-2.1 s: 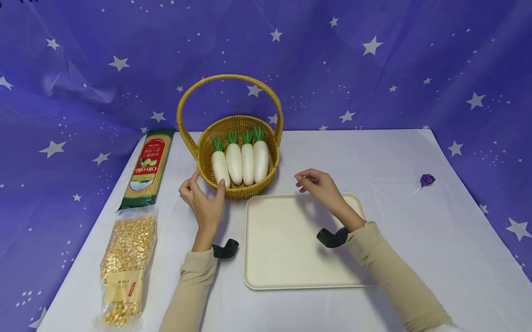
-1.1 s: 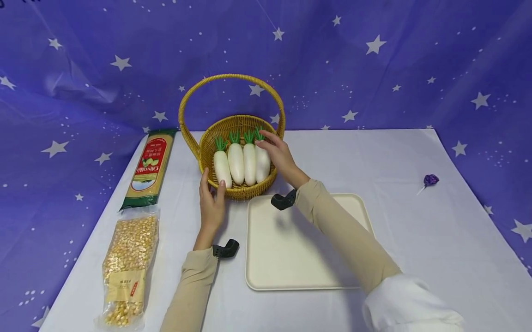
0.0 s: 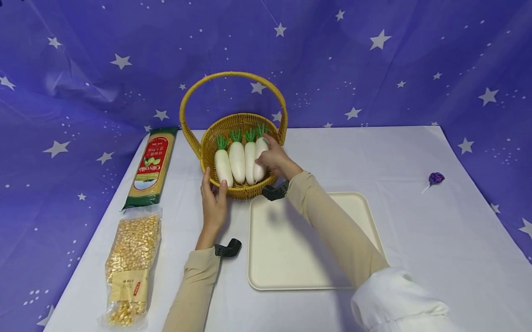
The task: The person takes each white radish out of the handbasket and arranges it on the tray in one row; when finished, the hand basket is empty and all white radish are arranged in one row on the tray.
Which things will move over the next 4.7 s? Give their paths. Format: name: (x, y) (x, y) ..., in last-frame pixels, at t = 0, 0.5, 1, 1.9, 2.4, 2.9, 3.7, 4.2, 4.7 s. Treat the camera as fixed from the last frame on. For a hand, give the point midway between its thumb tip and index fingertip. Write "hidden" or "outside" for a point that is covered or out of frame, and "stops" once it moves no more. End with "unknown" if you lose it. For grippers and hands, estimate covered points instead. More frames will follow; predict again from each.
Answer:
white radish with green top: (261, 159) (256, 157) (255, 164) (260, 251) stops
right hand: (258, 147) (251, 147) (254, 159) (256, 252) (251, 247) (253, 246) (264, 236) (271, 160) (263, 134)

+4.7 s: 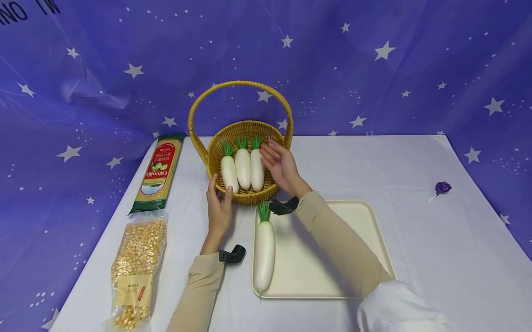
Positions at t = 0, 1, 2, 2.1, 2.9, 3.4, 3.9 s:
white radish with green top: (257, 169) (256, 169) (252, 166) (252, 164) (291, 210) (302, 250) (303, 252)
right hand: (269, 141) (256, 158) (250, 155) (252, 152) (291, 204) (298, 247) (296, 248)

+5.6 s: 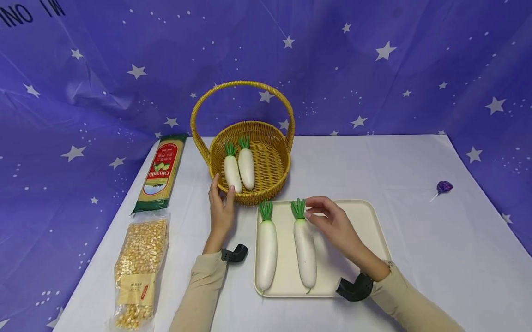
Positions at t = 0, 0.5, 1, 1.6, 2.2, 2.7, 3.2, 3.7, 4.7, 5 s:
white radish with green top: (246, 168) (246, 168) (246, 168) (246, 168) (246, 167) (244, 167) (240, 161) (267, 173) (348, 251) (347, 254)
right hand: (304, 208) (273, 151) (260, 137) (250, 158) (242, 164) (239, 164) (239, 156) (272, 170) (347, 257) (345, 260)

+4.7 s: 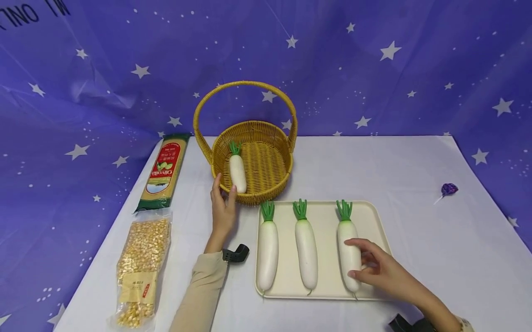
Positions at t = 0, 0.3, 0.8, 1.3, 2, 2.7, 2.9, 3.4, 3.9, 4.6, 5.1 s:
white radish with green top: (349, 254) (348, 256) (346, 257) (342, 255) (339, 247) stops
right hand: (349, 259) (346, 262) (342, 260) (344, 257) (334, 234) (258, 148) (250, 141) (234, 156) (232, 168) (228, 173) (224, 170)

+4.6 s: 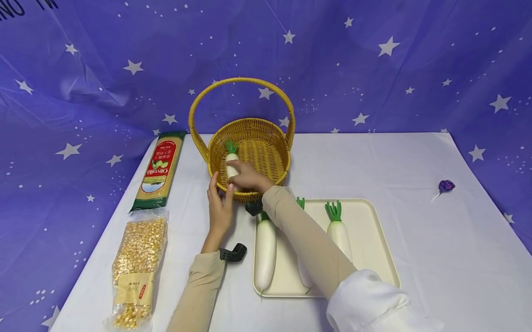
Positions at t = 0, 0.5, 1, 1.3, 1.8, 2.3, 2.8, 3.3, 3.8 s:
white radish with green top: (233, 169) (229, 169) (235, 161) (253, 167) (334, 210) (377, 249) (378, 253) (383, 254) (383, 253)
right hand: (225, 171) (221, 169) (232, 158) (252, 166) (336, 216) (375, 253) (374, 258) (382, 252) (382, 252)

